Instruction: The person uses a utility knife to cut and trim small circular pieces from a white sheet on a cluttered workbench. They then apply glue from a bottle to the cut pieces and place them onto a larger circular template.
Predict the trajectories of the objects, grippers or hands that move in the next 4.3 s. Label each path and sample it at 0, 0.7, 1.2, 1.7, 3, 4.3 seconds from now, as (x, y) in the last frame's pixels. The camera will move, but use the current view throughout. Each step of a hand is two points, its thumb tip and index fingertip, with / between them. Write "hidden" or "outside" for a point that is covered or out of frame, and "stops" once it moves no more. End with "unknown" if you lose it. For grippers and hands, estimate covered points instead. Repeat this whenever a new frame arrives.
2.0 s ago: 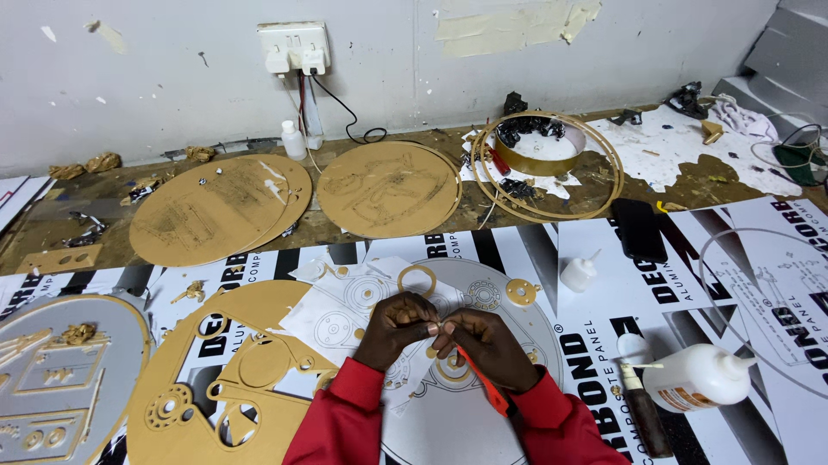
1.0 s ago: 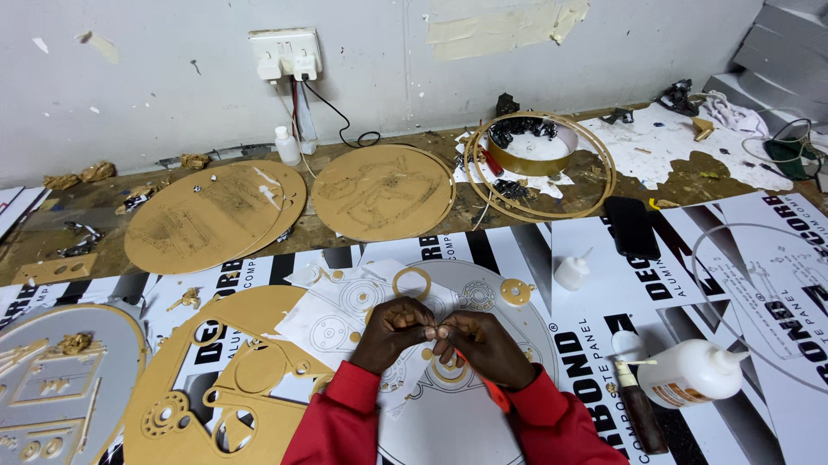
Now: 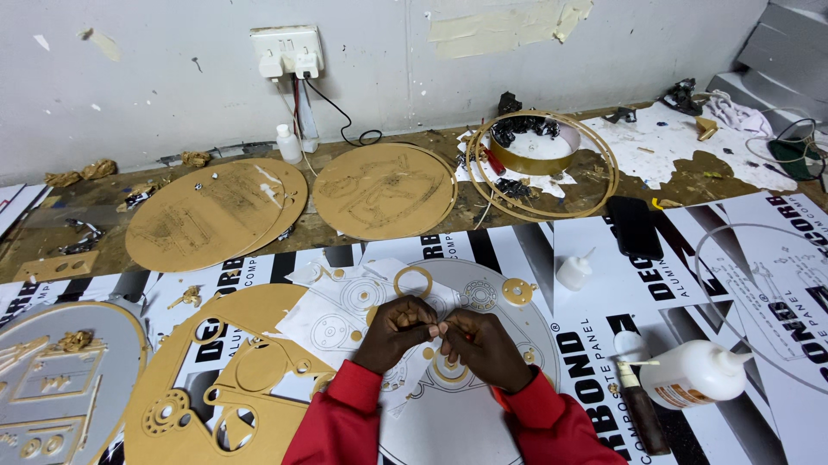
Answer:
left hand: (438, 329)/(426, 326) (444, 333)/(439, 327) (447, 334)/(445, 326) (443, 333)/(443, 322) (431, 321)/(431, 317) (436, 325)/(431, 317)
right hand: (443, 331)/(438, 337) (448, 330)/(446, 336) (452, 329)/(449, 334) (451, 328)/(441, 333) (444, 328)/(438, 329) (440, 322)/(436, 318)

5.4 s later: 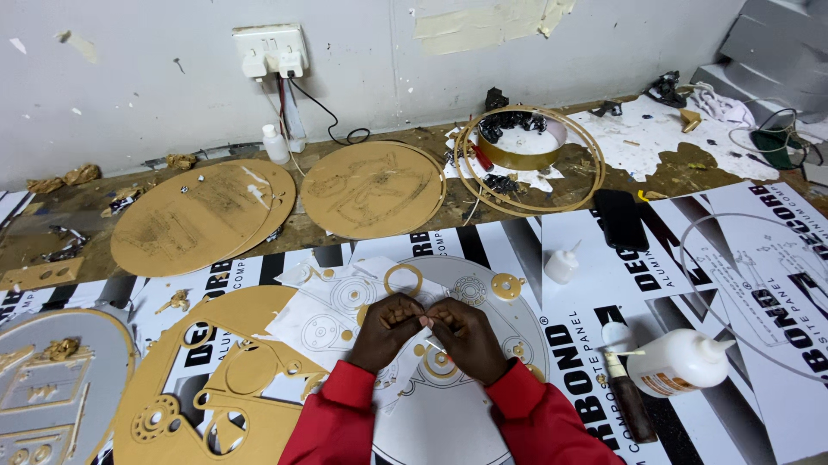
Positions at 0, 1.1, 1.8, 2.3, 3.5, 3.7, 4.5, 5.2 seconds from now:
right hand: (429, 319)/(425, 314) (497, 272)/(497, 267) (431, 314)/(424, 312) (431, 316)/(423, 315) (433, 319)/(421, 318) (433, 321)/(422, 318) (431, 320)/(422, 319) (445, 308)/(437, 305)

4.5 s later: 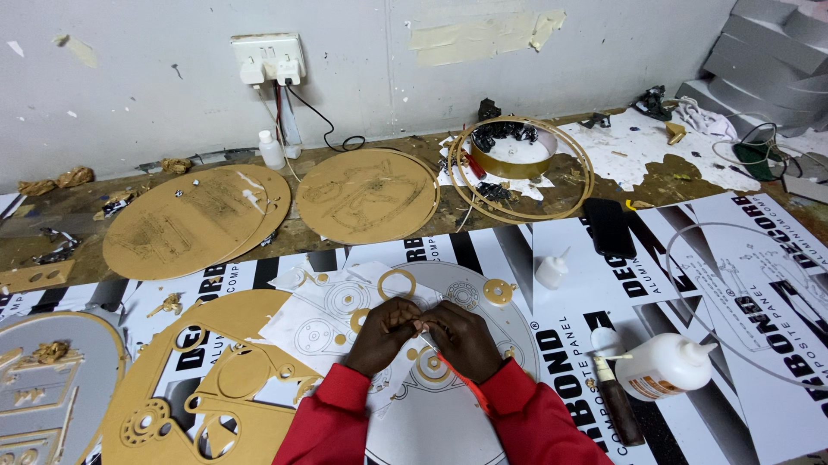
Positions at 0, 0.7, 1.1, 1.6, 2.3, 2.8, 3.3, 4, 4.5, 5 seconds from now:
right hand: (427, 323)/(418, 322) (440, 312)/(433, 308) (443, 308)/(436, 307) (435, 317)/(428, 315) (438, 319)/(426, 316) (437, 321)/(426, 317) (435, 323)/(425, 317) (437, 323)/(426, 316) (433, 321)/(424, 317) (436, 316)/(427, 313)

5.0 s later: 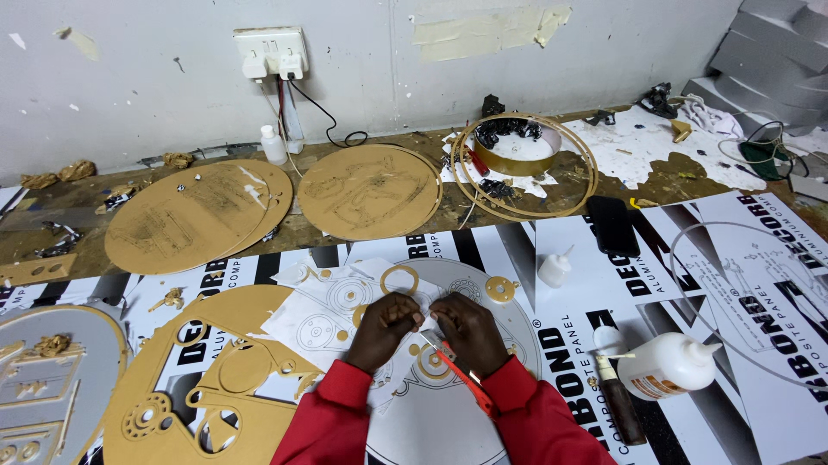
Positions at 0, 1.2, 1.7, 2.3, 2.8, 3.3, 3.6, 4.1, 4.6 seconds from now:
small round cut piece: (419, 319) (393, 301) (383, 297) (390, 302) (416, 310) (425, 318) (422, 322) (411, 315) (415, 314)
left hand: (420, 316)/(421, 309) (385, 291)/(385, 288) (371, 287)/(372, 284) (380, 291)/(382, 287) (419, 310)/(410, 302) (426, 316)/(417, 310) (424, 320)/(418, 307) (411, 312)/(408, 303) (414, 312)/(411, 302)
right hand: (437, 314)/(429, 310) (441, 310)/(436, 307) (444, 306)/(439, 303) (449, 299)/(447, 292) (438, 313)/(434, 310) (427, 319)/(427, 315) (425, 321)/(423, 312) (497, 275)/(497, 267) (446, 299)/(435, 310)

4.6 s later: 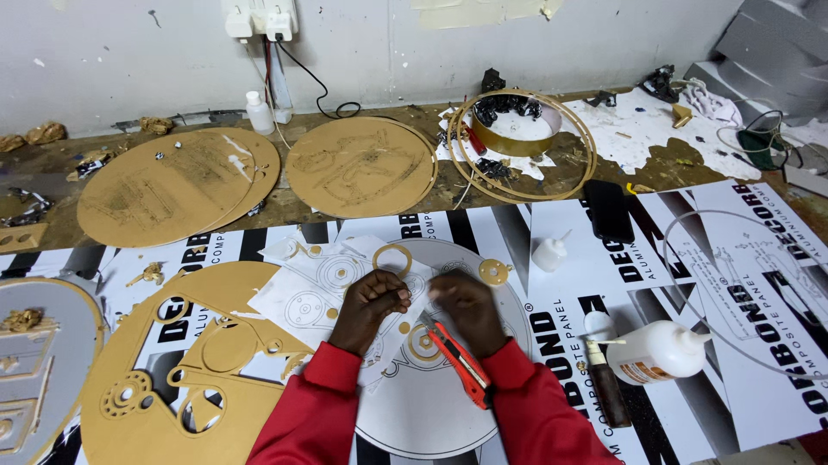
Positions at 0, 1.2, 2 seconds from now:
right hand: (439, 282)/(427, 293) (425, 296)/(417, 294) (421, 298)/(413, 296)

